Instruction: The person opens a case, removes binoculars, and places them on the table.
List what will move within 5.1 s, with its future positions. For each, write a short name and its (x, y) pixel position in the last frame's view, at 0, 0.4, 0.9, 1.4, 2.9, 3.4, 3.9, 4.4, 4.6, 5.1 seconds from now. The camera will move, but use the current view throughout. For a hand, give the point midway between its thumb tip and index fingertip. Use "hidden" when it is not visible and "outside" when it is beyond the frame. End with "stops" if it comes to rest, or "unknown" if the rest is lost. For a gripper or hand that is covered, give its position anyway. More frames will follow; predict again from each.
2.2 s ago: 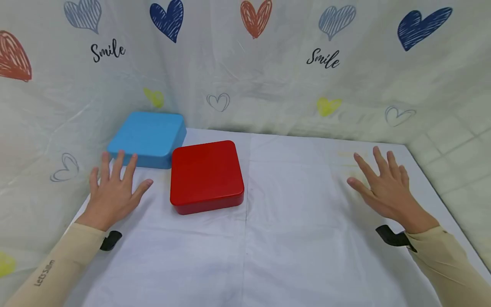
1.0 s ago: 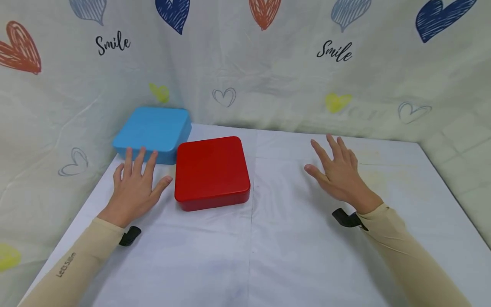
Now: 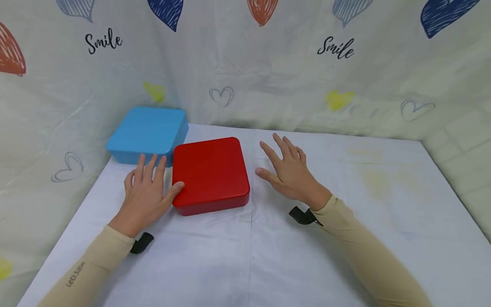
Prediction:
red square case base: (214, 206) (214, 206) (214, 206) (214, 206) (216, 208) (222, 213) (229, 215) (240, 215) (246, 215) (258, 215)
red square case lid: (210, 171) (210, 171) (210, 171) (210, 171) (212, 173) (219, 176) (227, 178) (240, 178) (247, 178) (259, 178)
left hand: (178, 171) (181, 169) (183, 172) (186, 180) (189, 190) (195, 193) (202, 195) (216, 193) (222, 192) (234, 191)
right hand: (266, 156) (251, 159) (242, 168) (243, 170) (248, 185) (256, 191) (265, 195) (278, 196) (284, 196) (296, 199)

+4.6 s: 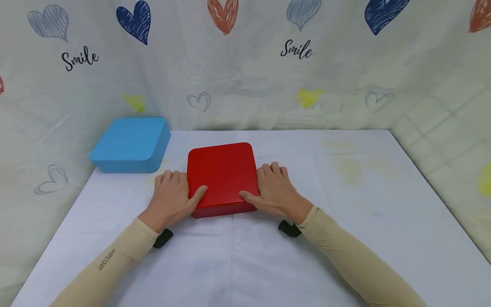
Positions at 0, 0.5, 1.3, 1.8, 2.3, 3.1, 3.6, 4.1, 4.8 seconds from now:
red square case base: (224, 209) (235, 209) (255, 208) (266, 211) (271, 212) (285, 218) (295, 222) (301, 226) (312, 238)
red square case lid: (222, 175) (234, 174) (253, 173) (265, 175) (270, 177) (284, 181) (293, 184) (299, 188) (309, 198)
left hand: (200, 190) (212, 188) (232, 188) (242, 189) (248, 191) (260, 195) (269, 198) (275, 202) (283, 214)
right hand: (258, 189) (270, 190) (289, 192) (301, 194) (308, 197) (322, 200) (332, 205) (339, 211) (351, 220)

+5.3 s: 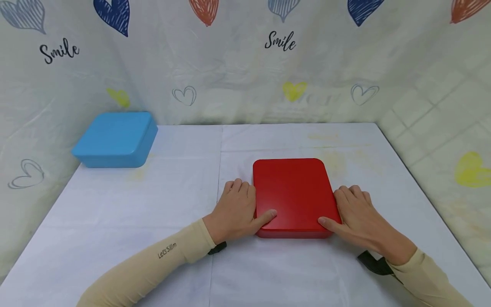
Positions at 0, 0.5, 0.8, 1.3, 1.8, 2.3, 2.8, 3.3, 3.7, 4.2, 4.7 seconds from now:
left hand: (267, 210) (265, 188) (262, 170) (262, 174) (260, 178) (260, 180) (261, 181) stops
right hand: (335, 213) (339, 169) (333, 156) (329, 165) (328, 173) (329, 174) (330, 175) stops

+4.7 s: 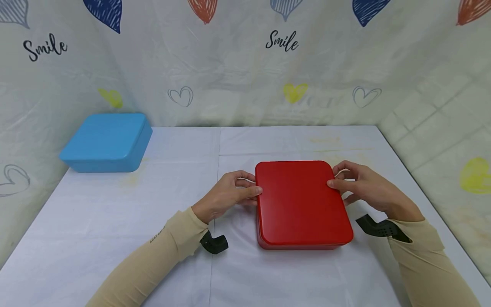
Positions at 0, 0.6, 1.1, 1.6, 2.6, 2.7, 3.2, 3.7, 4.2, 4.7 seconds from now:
red square case lid: (302, 202) (300, 198) (298, 192) (297, 184) (293, 159) (292, 157) (291, 150) (289, 141) (285, 136) (282, 141)
left hand: (265, 186) (264, 181) (262, 174) (262, 170) (260, 149) (260, 147) (260, 139) (260, 132) (259, 126) (258, 132)
right hand: (337, 180) (336, 176) (335, 175) (336, 169) (330, 146) (330, 144) (327, 137) (325, 130) (319, 126) (314, 133)

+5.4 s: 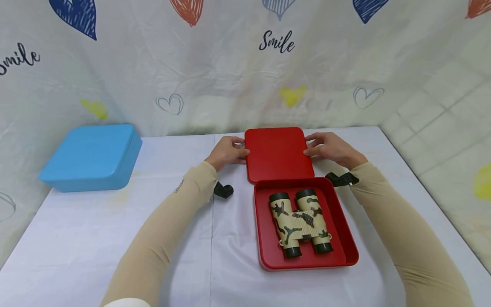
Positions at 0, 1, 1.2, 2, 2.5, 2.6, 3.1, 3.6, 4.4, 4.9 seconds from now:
left hand: (254, 147) (249, 150) (250, 156) (266, 194) (267, 203) (266, 203) (261, 201) stops
right hand: (311, 146) (318, 147) (322, 151) (319, 187) (313, 210) (311, 216) (309, 232) (306, 229) (301, 233) (301, 240)

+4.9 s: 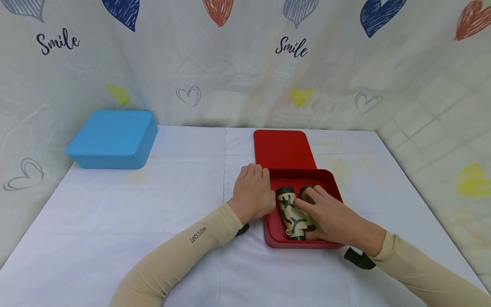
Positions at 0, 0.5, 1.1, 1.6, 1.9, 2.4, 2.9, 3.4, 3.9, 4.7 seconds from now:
camouflage binoculars: (302, 212) (302, 211) (313, 206) (323, 199) (329, 193) (336, 189) (344, 185) (350, 183) (360, 178) (371, 176)
right hand: (306, 223) (307, 222) (318, 213) (327, 206) (331, 201) (340, 197) (348, 194) (353, 191) (364, 186) (376, 183)

